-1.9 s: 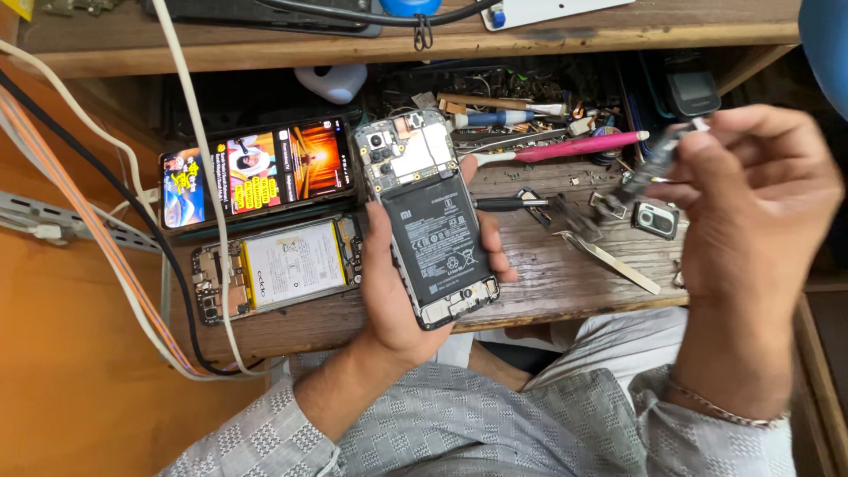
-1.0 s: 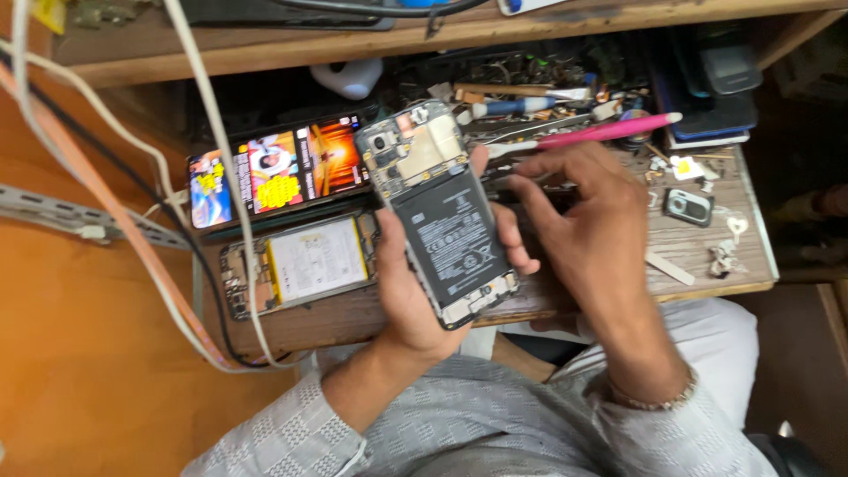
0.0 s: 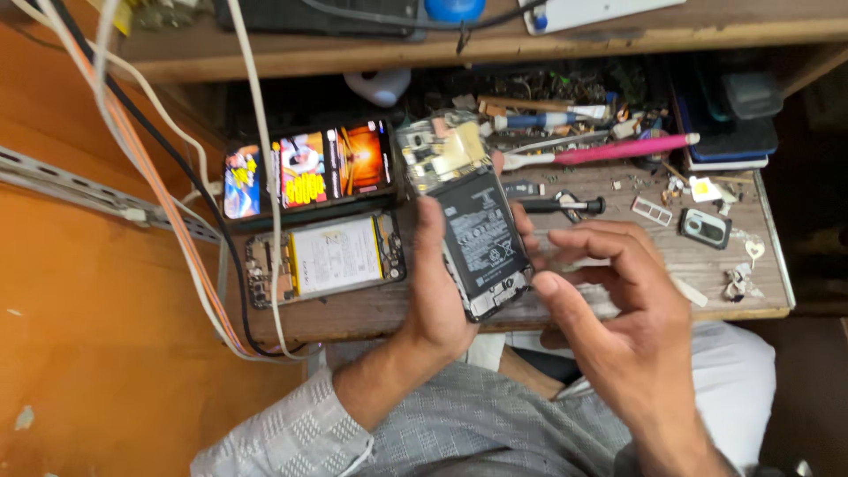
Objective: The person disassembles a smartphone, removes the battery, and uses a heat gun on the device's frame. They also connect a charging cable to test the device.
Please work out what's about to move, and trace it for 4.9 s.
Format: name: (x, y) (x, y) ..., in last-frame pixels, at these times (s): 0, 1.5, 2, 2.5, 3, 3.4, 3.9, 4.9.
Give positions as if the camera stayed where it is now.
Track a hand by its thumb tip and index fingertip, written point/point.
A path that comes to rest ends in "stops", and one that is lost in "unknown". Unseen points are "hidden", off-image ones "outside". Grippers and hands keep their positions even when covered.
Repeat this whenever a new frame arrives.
opened Xiaomi smartphone: (464, 216) (524, 192) (532, 206) (531, 211) (539, 221) (497, 231) (394, 296) (393, 326)
black phone battery: (478, 237) (549, 218) (556, 239) (549, 243) (549, 257) (524, 250) (623, 200) (476, 189)
left hand: (424, 198)/(502, 163) (504, 159)/(555, 202) (519, 180)/(563, 229) (516, 180)/(561, 233) (526, 193)/(555, 259) (518, 222)/(529, 245) (380, 282)/(429, 242) (355, 327)/(429, 270)
right hand: (543, 281)/(554, 233) (578, 200)/(591, 149) (578, 196)/(592, 172) (575, 209)/(587, 180) (579, 213)/(591, 188) (521, 315)/(540, 257) (641, 222)/(635, 193) (510, 168)/(514, 144)

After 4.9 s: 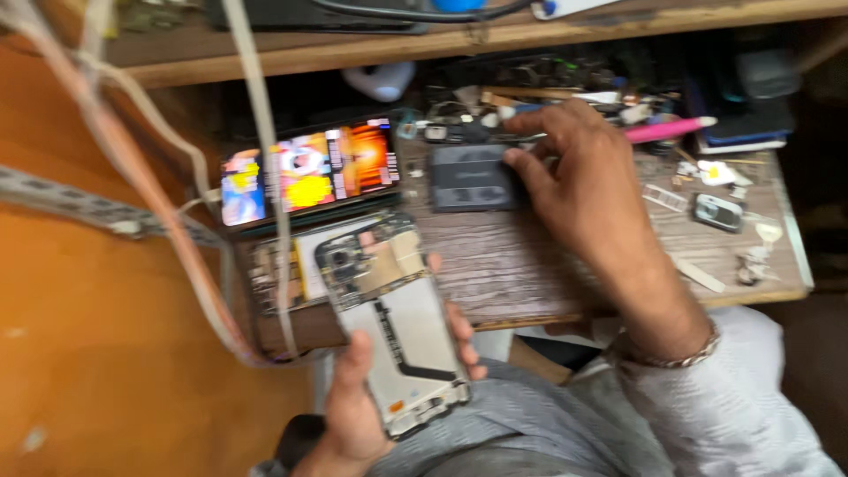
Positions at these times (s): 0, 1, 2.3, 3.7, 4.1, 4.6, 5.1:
opened Xiaomi smartphone: (392, 326) (414, 329) (421, 325) (399, 254) (391, 288) (429, 357) (467, 396)
black phone battery: (477, 178) (484, 174) (484, 174) (484, 174) (462, 172) (448, 165) (462, 127)
left hand: (351, 331)/(428, 265) (384, 329)/(448, 268) (391, 322)/(454, 267) (355, 266)/(445, 182) (340, 289)/(432, 223) (380, 361)/(469, 283) (407, 415)/(513, 356)
right hand: (512, 154)/(516, 127) (611, 209)/(598, 199) (662, 241)/(673, 232) (523, 242)/(528, 212) (484, 213)/(487, 173) (478, 205)/(437, 121) (483, 182)/(483, 100)

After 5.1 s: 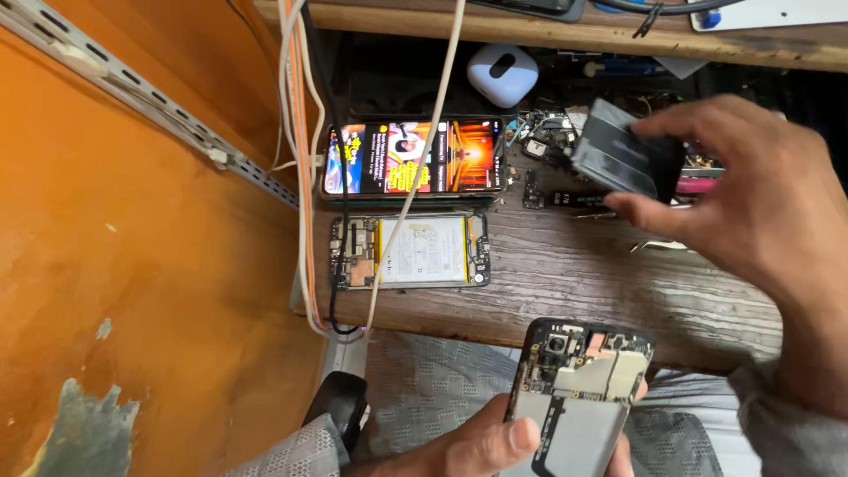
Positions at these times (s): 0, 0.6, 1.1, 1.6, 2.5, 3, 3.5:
opened Xiaomi smartphone: (570, 421) (587, 459) (576, 446) (557, 411) (608, 239) (677, 232) (668, 267)
black phone battery: (628, 155) (446, 250) (451, 241) stops
curved silver tweezers: (662, 245) (662, 245) (662, 245) (701, 268) (747, 249) stops
left hand: (520, 421)/(613, 396) (483, 410)/(587, 388) (521, 396)/(620, 384) (540, 390)/(641, 378) (583, 210)/(676, 233) (672, 274)/(653, 189) (635, 262)/(642, 240)
right hand: (617, 214)/(646, 135) (440, 299)/(450, 260) (454, 294)/(472, 258) (734, 282)/(741, 266) (704, 330)/(728, 307) (746, 332)/(769, 306) (735, 360)/(797, 272)

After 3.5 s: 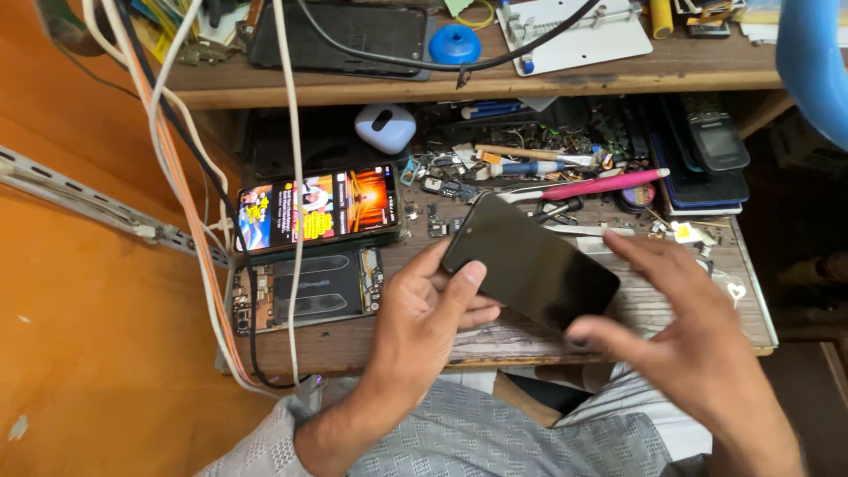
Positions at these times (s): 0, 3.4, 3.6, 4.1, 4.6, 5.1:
opened Xiaomi smartphone: (533, 265) (520, 307) stops
black heat gun: hidden outside outside outside (761, 409) (731, 343)
right hand: (582, 330)/(602, 247) outside outside outside (759, 469)/(781, 378) (678, 310)/(706, 320)

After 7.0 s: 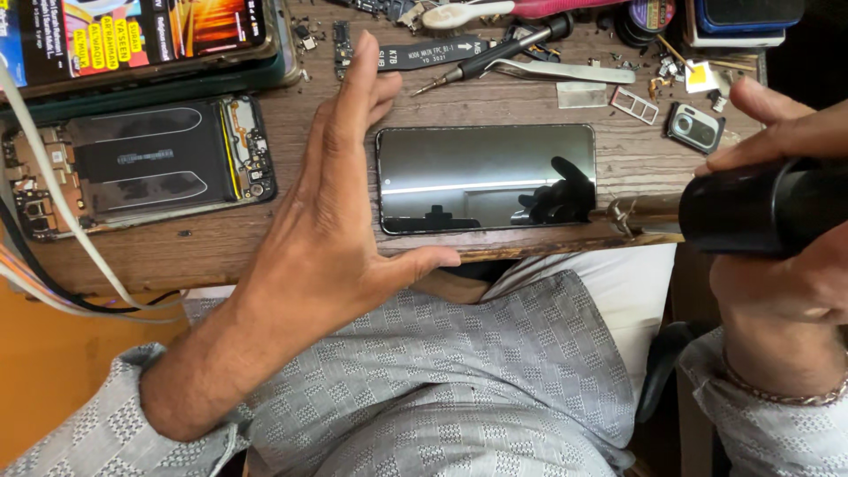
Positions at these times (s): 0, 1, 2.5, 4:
black heat gun: (755, 208) (806, 219) (743, 239) (670, 222)
left hand: (465, 272)/(361, 36) (468, 272)/(373, 55) (479, 276)/(396, 54) (313, 206)/(337, 29)
right hand: (709, 159)/(751, 158) outside (790, 297)/(810, 141) (726, 276)/(701, 114)

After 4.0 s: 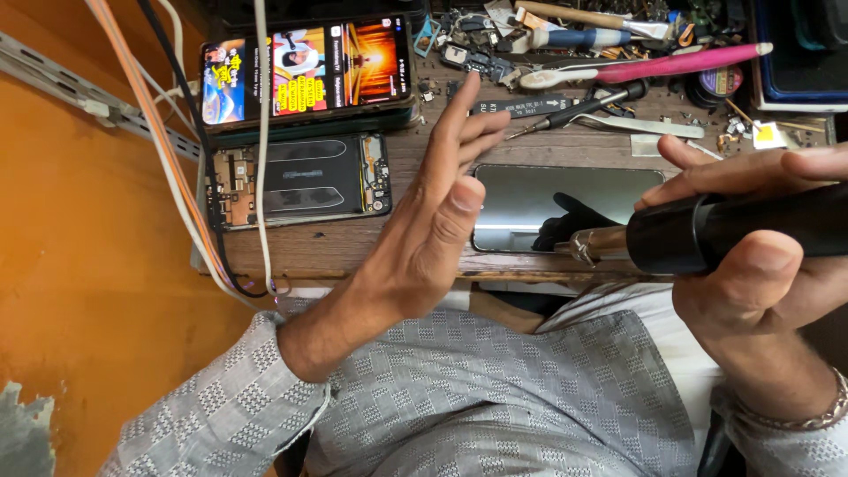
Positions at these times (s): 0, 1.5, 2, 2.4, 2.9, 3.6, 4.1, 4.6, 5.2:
black heat gun: (722, 232) (744, 222) (723, 222) (706, 222) (701, 221) (690, 218) (677, 210) (666, 205) (663, 195)
left hand: (455, 195)/(465, 83) (405, 167)/(463, 75) stops
right hand: (765, 266)/(750, 153) (721, 243)/(734, 142) (700, 242)/(713, 145) (682, 241)/(705, 150) (668, 238)/(683, 149) (657, 236)/(678, 141) (646, 237)/(670, 135) (636, 232)/(657, 129) (631, 219)/(658, 131)

